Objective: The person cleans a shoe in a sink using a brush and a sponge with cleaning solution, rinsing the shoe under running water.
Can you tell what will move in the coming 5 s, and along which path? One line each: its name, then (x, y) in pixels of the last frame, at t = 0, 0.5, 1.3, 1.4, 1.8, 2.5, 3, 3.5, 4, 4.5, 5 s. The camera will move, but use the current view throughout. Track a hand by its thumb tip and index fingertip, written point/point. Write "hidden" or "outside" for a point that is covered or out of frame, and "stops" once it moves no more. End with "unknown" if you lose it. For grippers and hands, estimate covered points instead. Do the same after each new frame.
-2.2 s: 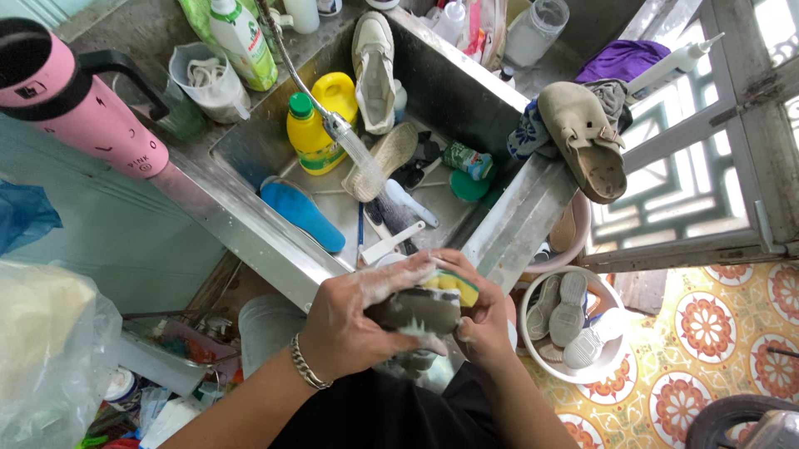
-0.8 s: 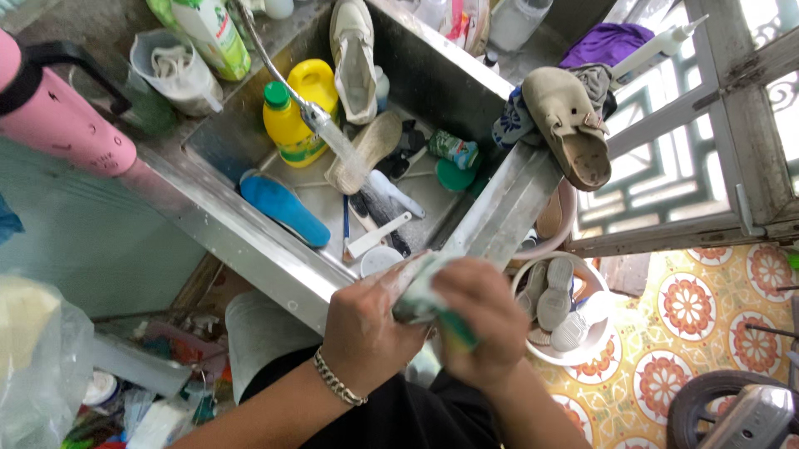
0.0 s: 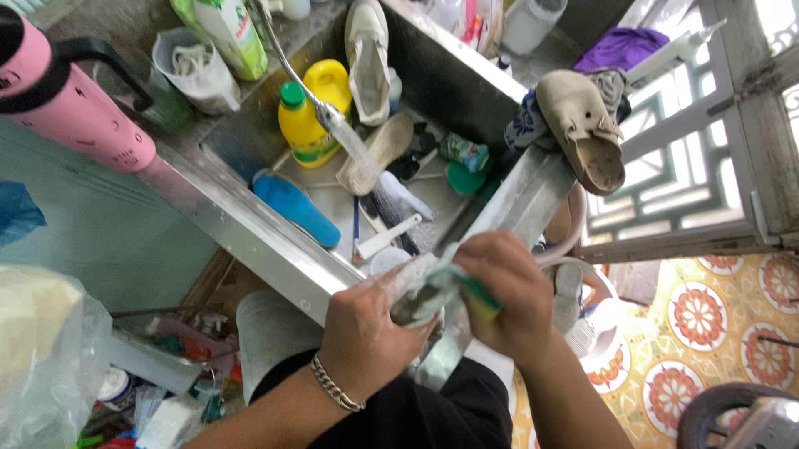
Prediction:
brown buckled clog: (427, 318) (416, 315) (344, 327) (350, 332) (367, 329) (376, 329) (382, 334) (379, 341) (378, 337) (386, 327) (370, 337)
yellow and green sponge: (474, 293) (470, 299) (390, 334) (410, 327) (434, 297) (435, 301) (437, 342) (427, 341) (437, 315) (411, 369) (425, 326)
left hand: (441, 313)/(426, 264) (426, 304)/(414, 261) (351, 342)/(320, 318) (353, 349)/(328, 312) (351, 361)/(346, 318) (355, 368)/(351, 329) (356, 374)/(353, 329) (356, 383)/(356, 333) (355, 381)/(349, 330) (358, 374)/(353, 336) (355, 369)/(347, 327)
right hand: (450, 283)/(451, 267) (441, 284)/(441, 266) (387, 331)/(379, 312) (397, 313)/(387, 305) (423, 295)/(411, 282) (422, 302)/(417, 301) (419, 326)/(416, 316) (430, 304)/(425, 301) (419, 304)/(414, 300) (395, 350)/(398, 343) (405, 328)/(402, 331)

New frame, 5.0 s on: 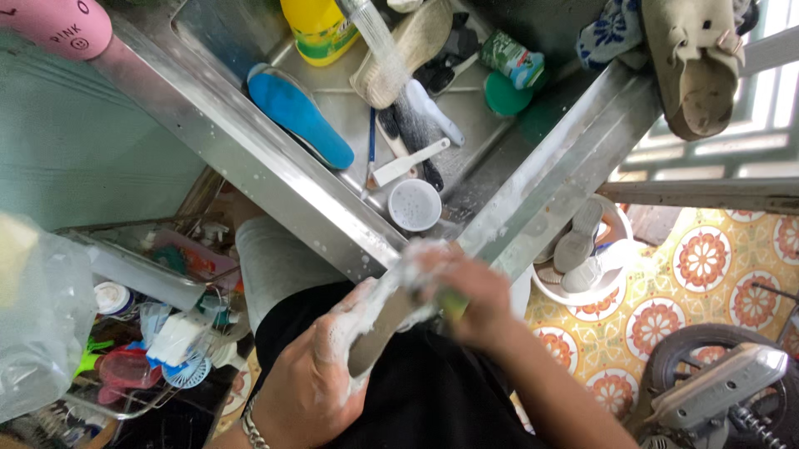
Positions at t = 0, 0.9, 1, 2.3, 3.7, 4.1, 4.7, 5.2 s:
brown buckled clog: (385, 318) (369, 279) (365, 289) (366, 251) (360, 178) (352, 153) (343, 140) (351, 141)
yellow and green sponge: (447, 302) (466, 253) (451, 278) (437, 247) hidden (431, 161) (433, 183) (433, 183)
white scrub brush: (433, 114) (433, 114) (433, 114) (433, 114) (433, 114) (433, 114) (429, 154) (411, 216)
left hand: (364, 352)/(356, 308) (338, 305)/(309, 269) (337, 297)/(309, 262) (281, 163)/(369, 167) (312, 121)/(380, 141) (292, 113)/(361, 116) (275, 113)/(348, 108) (289, 119)/(352, 110)
right hand: (422, 302)/(420, 306) (450, 248)/(448, 241) (437, 270)/(437, 266) (388, 260)/(425, 194) (396, 119)/(395, 111) (437, 130)/(451, 113) (456, 164)/(463, 165) (431, 225)/(439, 224)

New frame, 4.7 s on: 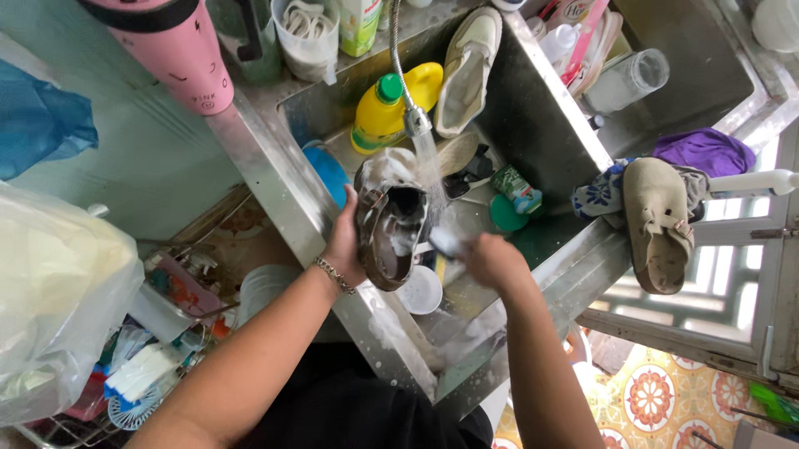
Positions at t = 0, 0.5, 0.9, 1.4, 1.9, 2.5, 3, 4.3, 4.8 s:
brown buckled clog: (391, 218) (396, 220) (404, 214) (435, 232) (441, 224) (446, 226) (427, 211) (447, 209) (448, 232)
white scrub brush: (449, 244) (421, 287) (408, 264) (456, 255) (428, 277) (446, 255) (427, 289) (434, 268) (451, 255)
left hand: (347, 184)/(402, 195) (354, 191)/(403, 197) (367, 196)/(410, 198) (401, 205)/(436, 214) (399, 204)/(438, 208) (410, 201)/(440, 213) (398, 204)/(427, 214) (408, 194)/(443, 207) (418, 201)/(451, 212)
right hand: (464, 256)/(469, 258) (428, 302)/(434, 302) (424, 305)/(424, 273) (447, 277)/(455, 247) (427, 319)/(440, 288) (438, 303)/(449, 269) (430, 329)/(443, 292) (430, 314)/(446, 278) (447, 290)/(462, 257)

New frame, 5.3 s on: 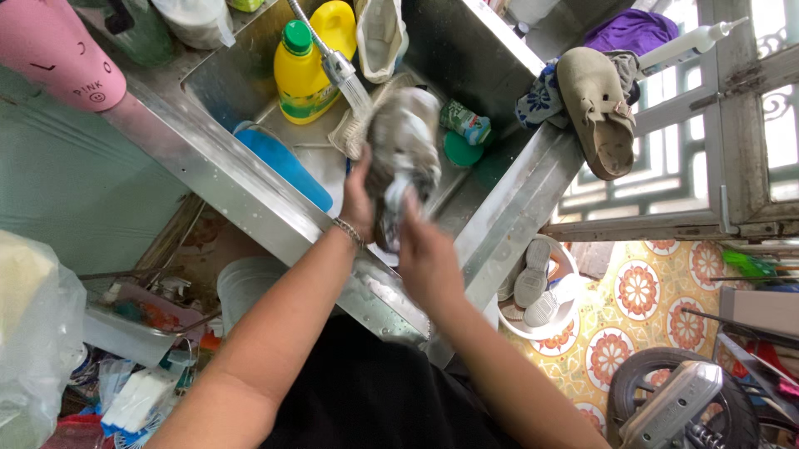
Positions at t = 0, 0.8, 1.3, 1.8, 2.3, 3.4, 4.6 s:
brown buckled clog: (402, 162) (383, 154) (408, 167) (392, 149) (401, 171) (406, 173) (374, 139)
white scrub brush: (398, 200) (395, 209) (412, 193) (392, 201) (417, 182) (426, 196) (391, 225)
left hand: (357, 146)/(401, 151) (349, 145)/(390, 144) (365, 148)/(396, 145) (353, 141)/(396, 142) (367, 155)/(401, 167) (361, 150)/(392, 153) (335, 139)/(376, 132)
right hand: (401, 234)/(404, 196) (404, 248)/(407, 208) (407, 233)/(414, 192) (398, 239)/(403, 199) (413, 186)/(429, 172) (422, 208)/(430, 195) (400, 250)/(407, 235)

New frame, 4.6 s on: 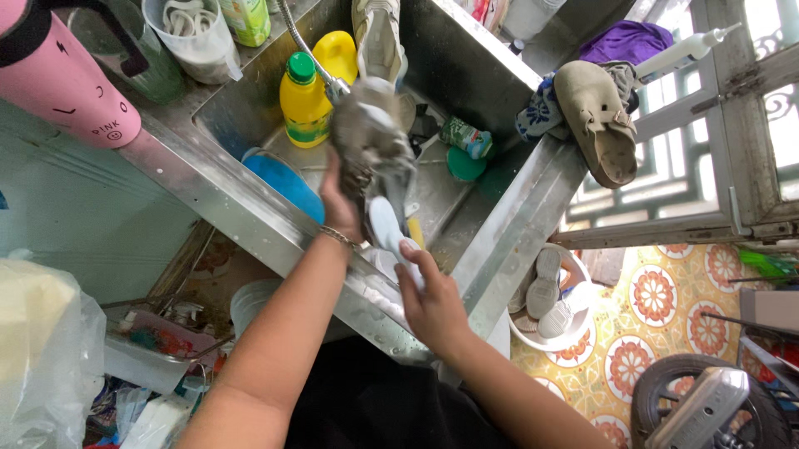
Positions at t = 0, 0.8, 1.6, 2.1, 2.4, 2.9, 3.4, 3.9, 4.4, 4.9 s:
brown buckled clog: (372, 152) (374, 186) (401, 200) (406, 210) (398, 202) (379, 194) (372, 197) (376, 189) (383, 166) (389, 148)
white scrub brush: (392, 234) (441, 238) (435, 232) (449, 216) (450, 181) (411, 161) (404, 170) (406, 173) (415, 165) (420, 153)
left hand: (334, 154)/(373, 144) (322, 166)/(388, 164) (390, 209)/(414, 207) (391, 219)/(416, 210) (384, 209)/(403, 211) (375, 207)/(343, 191) (361, 199)/(331, 171) (370, 206)/(340, 173) (354, 175)/(353, 143) (367, 158)/(361, 129)
right hand: (401, 259)/(407, 244) (459, 282)/(462, 252) (432, 265)/(440, 231) (455, 241)/(461, 211) (452, 182)/(435, 194) (386, 194)/(390, 182) (380, 203)/(381, 190) (380, 205)/(383, 193) (384, 187)/(383, 169) (387, 171)/(386, 155)

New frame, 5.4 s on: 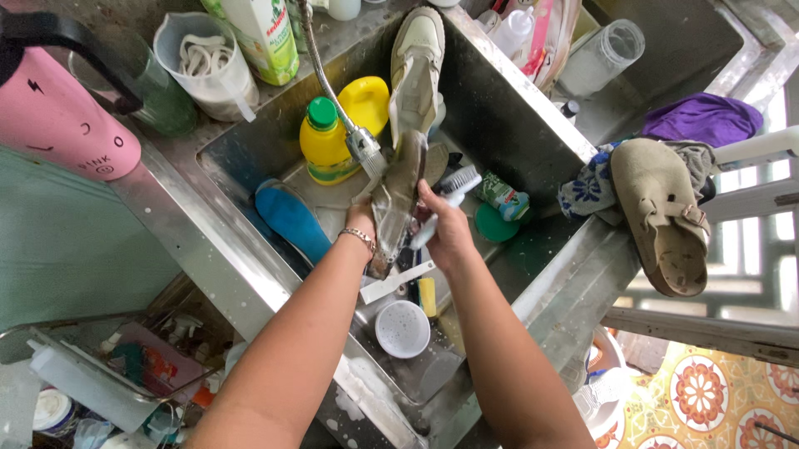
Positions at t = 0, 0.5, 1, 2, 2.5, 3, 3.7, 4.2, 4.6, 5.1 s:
brown buckled clog: (398, 202) (406, 206) (411, 192) (403, 191) (418, 180) (381, 234) (397, 226) (411, 207) (414, 204) (411, 215)
white scrub brush: (451, 193) (459, 177) (469, 163) (468, 158) (475, 160) (431, 176) (444, 183) (464, 183) stops
left hand: (376, 193)/(388, 193) (367, 187)/(378, 202) (382, 183)/(382, 196) (373, 190)/(386, 196) (394, 170)/(407, 175) (408, 258)/(403, 253) (393, 228)/(398, 225) (406, 212)/(409, 212) (410, 209)/(412, 210) (410, 223)/(409, 221)
right hand: (422, 186)/(421, 195) (421, 177)/(428, 178) (424, 178)/(442, 180) (419, 178)/(434, 174) (437, 168)/(443, 169) (399, 185)/(398, 187) (413, 176)/(417, 188) (429, 177)/(435, 187) stops

